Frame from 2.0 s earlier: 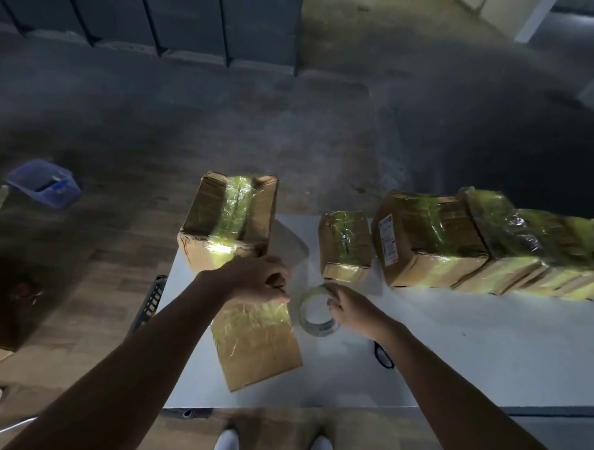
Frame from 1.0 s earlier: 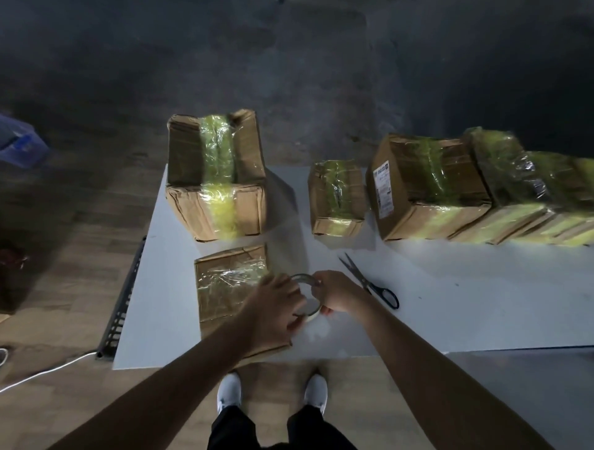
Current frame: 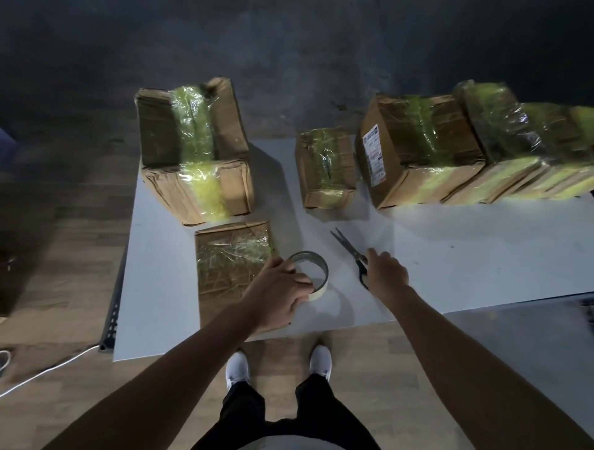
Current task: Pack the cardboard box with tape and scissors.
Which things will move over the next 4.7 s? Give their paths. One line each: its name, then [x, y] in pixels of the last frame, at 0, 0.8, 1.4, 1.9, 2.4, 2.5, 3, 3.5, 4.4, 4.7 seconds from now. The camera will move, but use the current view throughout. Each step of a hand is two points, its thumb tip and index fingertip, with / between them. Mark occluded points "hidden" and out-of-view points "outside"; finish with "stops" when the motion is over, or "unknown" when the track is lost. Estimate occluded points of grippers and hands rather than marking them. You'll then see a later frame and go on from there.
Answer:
flat taped cardboard box: [234, 274] [234, 274] [234, 274] [234, 274] [234, 274] [234, 274] [234, 274] [248, 294] [242, 289] [239, 251]
roll of clear tape: [307, 275] [294, 284] [293, 283] [294, 283] [296, 281] [301, 277] [315, 263] [312, 264] [284, 270] [284, 270]
black-handled scissors: [358, 257] [281, 263] [272, 267] [292, 251] [344, 247] [347, 246] [339, 258] stops
left hand: [304, 294]/[303, 297] [300, 293]/[306, 296] [299, 294]/[305, 297] [300, 295]/[308, 297] [302, 289]/[302, 292] [304, 285]/[304, 286] [311, 275]/[307, 275] [257, 251]/[258, 234] [207, 241]/[193, 235] [183, 224]/[183, 243]
right hand: [363, 270]/[371, 257] [311, 252]/[341, 251] [292, 254]/[310, 247] [314, 248]/[325, 249] [353, 252]/[366, 249] [356, 251]/[363, 248] [326, 243]/[344, 263] [326, 243]/[339, 250] [224, 240]/[239, 242] [202, 272]/[212, 225]

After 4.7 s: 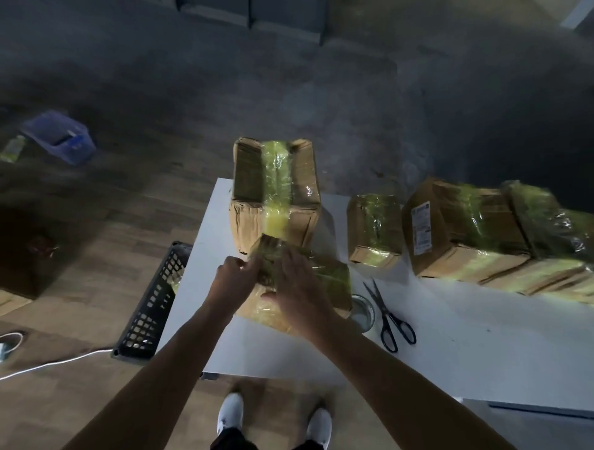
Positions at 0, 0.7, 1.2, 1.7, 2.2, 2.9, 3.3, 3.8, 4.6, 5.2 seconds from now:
flat taped cardboard box: [295, 286] [288, 295] [291, 296] [293, 284] [281, 288] [273, 277] [278, 281] [278, 285] [268, 293] [288, 288]
left hand: [256, 252]/[247, 268] [280, 281]/[245, 273] [268, 280]/[249, 278] [266, 285]/[248, 265] [275, 251]/[270, 269] [262, 261]/[260, 269] [242, 260]/[232, 265] [257, 264]/[246, 266] [245, 271]/[234, 289] [253, 278]/[257, 287]
right hand: [263, 298]/[280, 258] [284, 301]/[279, 281] [316, 279]/[328, 268] [324, 246]/[317, 260] [280, 249]/[302, 232] [306, 245]/[305, 256] [290, 257]/[296, 233] [275, 267]/[317, 246] [309, 269]/[309, 297] [343, 265]/[327, 280]

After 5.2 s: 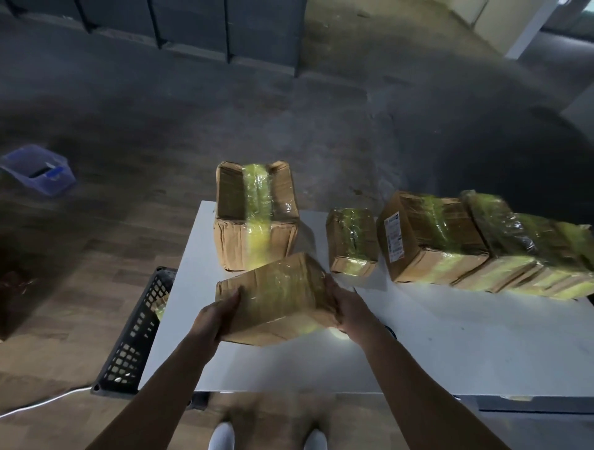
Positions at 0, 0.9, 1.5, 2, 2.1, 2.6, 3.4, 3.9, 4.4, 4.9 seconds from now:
flat taped cardboard box: [276, 300] [284, 309] [286, 299] [286, 297] [287, 299] [286, 315] [281, 332] [302, 323] [312, 323] [307, 327]
roll of clear tape: [343, 328] [343, 328] [343, 328] [343, 328] [343, 328] [343, 328] [343, 328] [343, 328] [362, 305] [363, 269]
left hand: [241, 290]/[246, 301] [268, 297]/[273, 309] [281, 299]/[277, 300] [281, 291]/[263, 280] [282, 292]/[265, 284] [264, 303]/[247, 278] [284, 284]/[263, 294] [287, 284]/[277, 288] [305, 291]/[312, 286] [318, 281]/[321, 280]
right hand: [325, 273]/[312, 290] [281, 296]/[295, 277] [278, 323]/[283, 304] [279, 302]/[312, 260] [281, 300]/[312, 260] [298, 303]/[312, 315] [296, 280]/[293, 262] [352, 285]/[355, 277] [359, 313]/[365, 313] [354, 281]/[357, 261]

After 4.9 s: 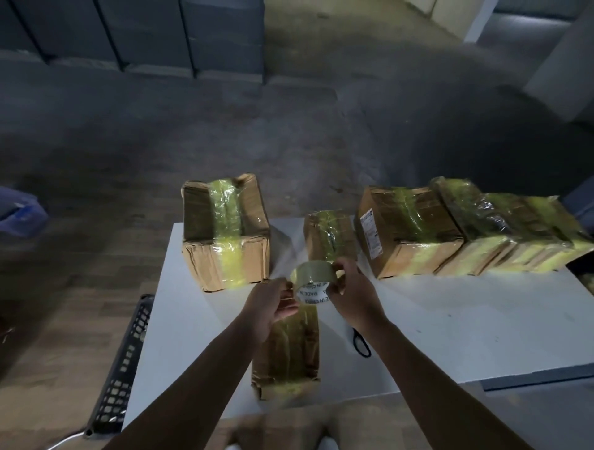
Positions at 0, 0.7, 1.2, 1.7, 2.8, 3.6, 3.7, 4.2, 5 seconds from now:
flat taped cardboard box: [286, 345] [286, 345] [286, 345] [286, 345] [284, 341] [290, 334] [291, 336] [290, 331] [289, 331]
roll of clear tape: [314, 282] [296, 282] [296, 291] [277, 297] [281, 296] [309, 296] [309, 298] [333, 301] [340, 314]
left hand: [290, 292]/[294, 291] [276, 284]/[278, 286] [262, 285]/[262, 290] [252, 290]/[246, 307] [273, 289]/[260, 294] [306, 329]/[291, 290] [306, 331]/[292, 291] [321, 332]/[307, 293] [321, 336]/[324, 296]
right hand: [328, 287]/[328, 266] [307, 284]/[302, 259] [317, 287]/[295, 272] [293, 297]/[273, 284] [298, 300]/[273, 283] [319, 302]/[292, 275] [318, 303]/[297, 279] [338, 305]/[318, 294] [332, 320]/[333, 303]

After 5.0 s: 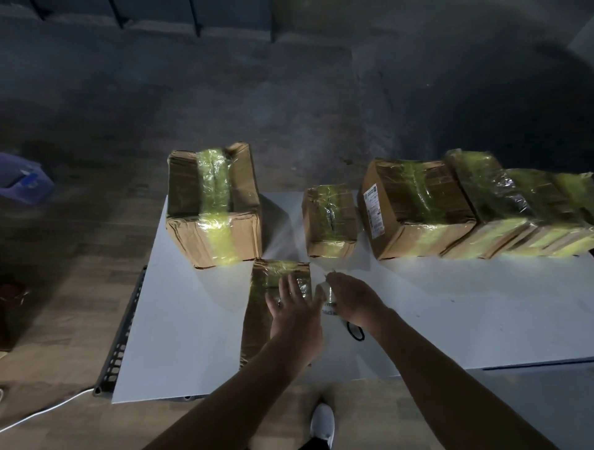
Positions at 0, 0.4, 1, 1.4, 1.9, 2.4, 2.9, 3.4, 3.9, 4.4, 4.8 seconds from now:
flat taped cardboard box: [276, 314] [280, 312] [273, 324] [278, 323] [281, 321] [277, 318] [273, 318] [264, 309] [239, 311] [226, 313] [229, 312]
roll of clear tape: [331, 297] [308, 273] [286, 283] [297, 286] [328, 288] [337, 296] [337, 299] [294, 260] [238, 262] [252, 268] [249, 264]
left hand: [312, 318]/[317, 276] [293, 301]/[292, 259] [277, 319]/[258, 278] [298, 320]/[277, 275] [304, 321]/[274, 276] [322, 327]/[298, 283] [314, 325]/[313, 278] [280, 283]/[269, 251] [228, 286]/[225, 256] [217, 289]/[209, 260] [254, 291]/[230, 255]
right hand: [325, 300]/[327, 284] [309, 277]/[305, 254] [299, 285]/[276, 258] [302, 287]/[279, 258] [334, 290]/[310, 266] [330, 300]/[322, 276] [329, 304]/[323, 273] [296, 264]/[282, 232] [255, 260]/[225, 236] [263, 263]/[236, 249] [262, 266]/[236, 237]

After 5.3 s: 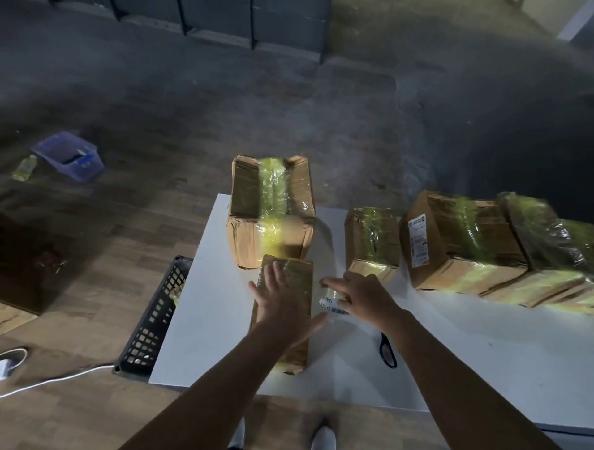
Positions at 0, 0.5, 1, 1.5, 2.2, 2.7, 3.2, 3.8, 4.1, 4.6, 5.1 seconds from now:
flat taped cardboard box: [282, 314] [287, 317] [274, 316] [279, 324] [284, 321] [279, 319] [280, 318] [302, 323] [285, 321] [290, 320] [290, 320]
roll of clear tape: [336, 297] [321, 285] [289, 276] [279, 283] [308, 281] [329, 290] [337, 307] [315, 279] [290, 278] [315, 283] [341, 293]
left hand: [325, 311]/[287, 266] [300, 295]/[280, 258] [262, 292]/[268, 259] [279, 317]/[254, 279] [296, 312]/[277, 275] [323, 319]/[297, 275] [330, 320]/[300, 276] [293, 295]/[298, 257] [273, 302]/[268, 266] [293, 301]/[294, 264] [308, 309]/[290, 271]
right hand: [335, 298]/[321, 278] [330, 289]/[310, 261] [298, 278]/[278, 250] [291, 288]/[269, 263] [321, 286]/[298, 264] [330, 294]/[313, 270] [340, 314]/[328, 294] [324, 287]/[309, 260] [300, 283]/[277, 259] [318, 282]/[296, 257] [346, 286]/[326, 266]

